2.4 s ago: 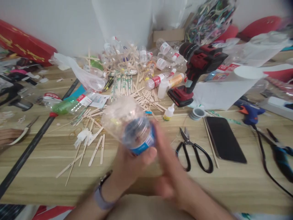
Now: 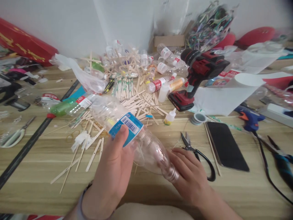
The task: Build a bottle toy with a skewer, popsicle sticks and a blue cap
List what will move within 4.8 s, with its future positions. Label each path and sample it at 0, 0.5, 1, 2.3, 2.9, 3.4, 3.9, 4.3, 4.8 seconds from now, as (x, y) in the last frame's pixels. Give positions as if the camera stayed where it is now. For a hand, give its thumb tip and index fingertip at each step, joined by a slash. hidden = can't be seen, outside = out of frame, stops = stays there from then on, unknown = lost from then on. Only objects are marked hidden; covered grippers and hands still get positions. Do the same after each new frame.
clear plastic bottle with blue label: (132, 136) (135, 138) (130, 140) (105, 207) (90, 203) (86, 184) (96, 182) (110, 181) (110, 177)
thin string: hidden hidden hidden hidden hidden hidden (131, 182) (143, 176) (146, 173)
left hand: (127, 120)/(132, 117) (122, 120)/(131, 121) (114, 129)/(120, 124) (65, 166)/(67, 160) (128, 150)/(129, 157) (117, 130)/(116, 135) (122, 129)/(120, 133) (134, 136)/(134, 140) (135, 133)/(134, 137)
right hand: (171, 167)/(157, 163) (182, 177)/(168, 177) (188, 175)/(185, 178) (150, 164)/(140, 148) (124, 139)/(124, 130) (124, 146)/(123, 136) (149, 175)/(150, 186) (159, 172)/(161, 184) (163, 173)/(164, 184)

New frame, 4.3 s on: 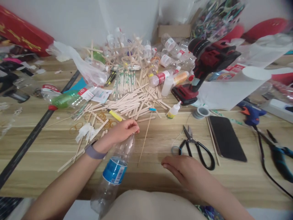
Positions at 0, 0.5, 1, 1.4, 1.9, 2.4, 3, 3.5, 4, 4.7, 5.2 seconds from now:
clear plastic bottle with blue label: (116, 169) (116, 163) (115, 162) (116, 162) (116, 160) (116, 158) (117, 158) (116, 160) (115, 162) (115, 162) (116, 164)
wooden skewer with blue cap: (146, 133) (146, 133) (146, 133) (146, 133) (145, 132) (144, 135) (145, 135) (150, 140) (154, 140) stops
thin string: (147, 165) (151, 162) (150, 162) (157, 162) (158, 159) (158, 155) (159, 156) (160, 158) (162, 157) (163, 159) (163, 159)
left hand: (139, 128)/(138, 132) (139, 126)/(138, 129) (140, 126)/(139, 130) (142, 126)/(140, 130) (144, 125)/(143, 131) (145, 124)/(145, 129) (147, 122)/(145, 129) (147, 125)/(145, 130) (148, 124)/(147, 128) (150, 124)/(149, 127) (151, 127)/(151, 130)
right hand: (163, 162)/(164, 172) (167, 162)/(167, 172) (169, 164)/(170, 174) (160, 131)/(156, 127) (150, 123)/(148, 119) (148, 127)/(145, 126) (153, 126)/(149, 121) (154, 130)/(150, 126) (161, 126)/(157, 128) (162, 123)/(152, 120) (161, 129)/(152, 127)

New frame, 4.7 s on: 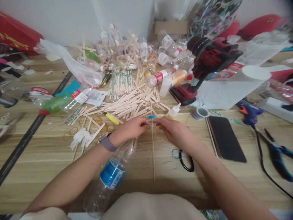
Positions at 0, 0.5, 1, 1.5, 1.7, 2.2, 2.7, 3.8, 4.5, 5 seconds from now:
wooden skewer with blue cap: (153, 145) (153, 145) (151, 145) (150, 144) (150, 146) (153, 144) (151, 148) stops
thin string: (164, 164) (164, 164) (165, 164) (166, 164) (165, 162) (170, 160) (161, 158) (160, 160) (160, 161) (160, 154)
left hand: (149, 127)/(148, 130) (150, 130)/(150, 133) (150, 132)/(149, 135) (151, 132)/(147, 138) (151, 132)/(147, 137) (153, 133)/(150, 138) (153, 132)/(150, 136) (152, 132)/(152, 136) (152, 134)/(151, 137) (153, 135)/(149, 138)
right hand: (161, 126)/(151, 123) (161, 132)/(151, 130) (154, 126)/(147, 126) (162, 119)/(154, 116) (161, 128)/(157, 128) (151, 130)/(145, 122) (156, 135)/(151, 135) (153, 140)/(157, 146) (152, 141)/(157, 148) (160, 138)/(157, 142)

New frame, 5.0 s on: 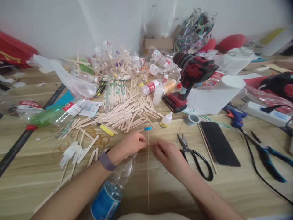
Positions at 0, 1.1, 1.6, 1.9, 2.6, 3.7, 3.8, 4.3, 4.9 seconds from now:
wooden skewer with blue cap: (148, 161) (145, 160) (144, 158) (148, 156) (148, 160) (145, 155) (145, 155) (141, 159) (143, 154)
thin string: (157, 165) (158, 169) (157, 170) (161, 167) (160, 170) (155, 174) stops
left hand: (149, 144)/(145, 149) (149, 145)/(148, 149) (148, 140)/(145, 144) (151, 142)/(148, 144) (153, 144)/(150, 147) (153, 146)/(153, 146) (153, 145)/(151, 146) (151, 142)/(148, 144) (151, 136)/(147, 140)
right hand: (156, 147)/(153, 152) (153, 138)/(145, 141) (151, 136)/(144, 133) (152, 137)/(147, 135) (145, 137)/(146, 140) (156, 149)/(149, 151) (157, 148)/(149, 150) (157, 144)/(153, 145) (155, 142)/(149, 139)

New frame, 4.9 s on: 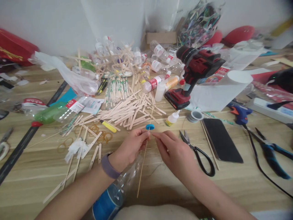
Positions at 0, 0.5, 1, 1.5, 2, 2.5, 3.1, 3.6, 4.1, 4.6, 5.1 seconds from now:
wooden skewer with blue cap: (146, 150) (147, 150) (148, 151) (150, 153) (148, 153) (154, 157) (152, 156) (152, 158) (152, 159) stops
thin string: (157, 167) (156, 168) (157, 168) (157, 168) (157, 168) (158, 167) (158, 167) (156, 160) (157, 155) (160, 155) (158, 153)
left hand: (153, 133)/(150, 136) (152, 130)/(148, 136) (157, 129)/(153, 138) (158, 132)/(153, 140) (152, 132)/(150, 136) (151, 138)/(151, 139) (154, 141)/(153, 143) (156, 143)/(151, 149) (156, 145)/(153, 151) (157, 145)/(153, 152) (156, 144)/(153, 149)
right hand: (157, 138)/(151, 136) (159, 133)/(151, 129) (155, 134)/(151, 134) (153, 133)/(155, 141) (151, 130)/(151, 136) (154, 138)/(153, 143) (158, 143)/(156, 147) (156, 154)/(152, 158) (155, 140)/(155, 147) (162, 133)/(160, 137) (157, 145)/(151, 146)

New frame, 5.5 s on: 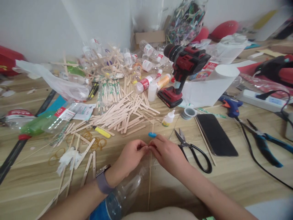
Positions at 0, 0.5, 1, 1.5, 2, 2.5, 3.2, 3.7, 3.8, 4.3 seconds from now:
thin string: (153, 156) (153, 156) (151, 157) (152, 155) (153, 151) (155, 151) (157, 152) (159, 153) (158, 153) (155, 152)
left hand: (150, 147)/(148, 151) (150, 147)/(150, 152) (145, 147)/(147, 152) (147, 149)/(148, 152) (150, 150)/(150, 152) (151, 151)/(151, 152) (151, 151)/(151, 153) (149, 151)/(148, 154) (149, 151)/(149, 154) (148, 151)/(153, 156)
right hand: (151, 145)/(150, 149) (152, 147)/(152, 153) (152, 146)/(150, 152) (154, 146)/(151, 150) (156, 151)/(156, 156) (159, 149)/(157, 151) (158, 151)/(157, 149) (164, 146)/(167, 153) (162, 146)/(165, 153) (160, 144)/(165, 152)

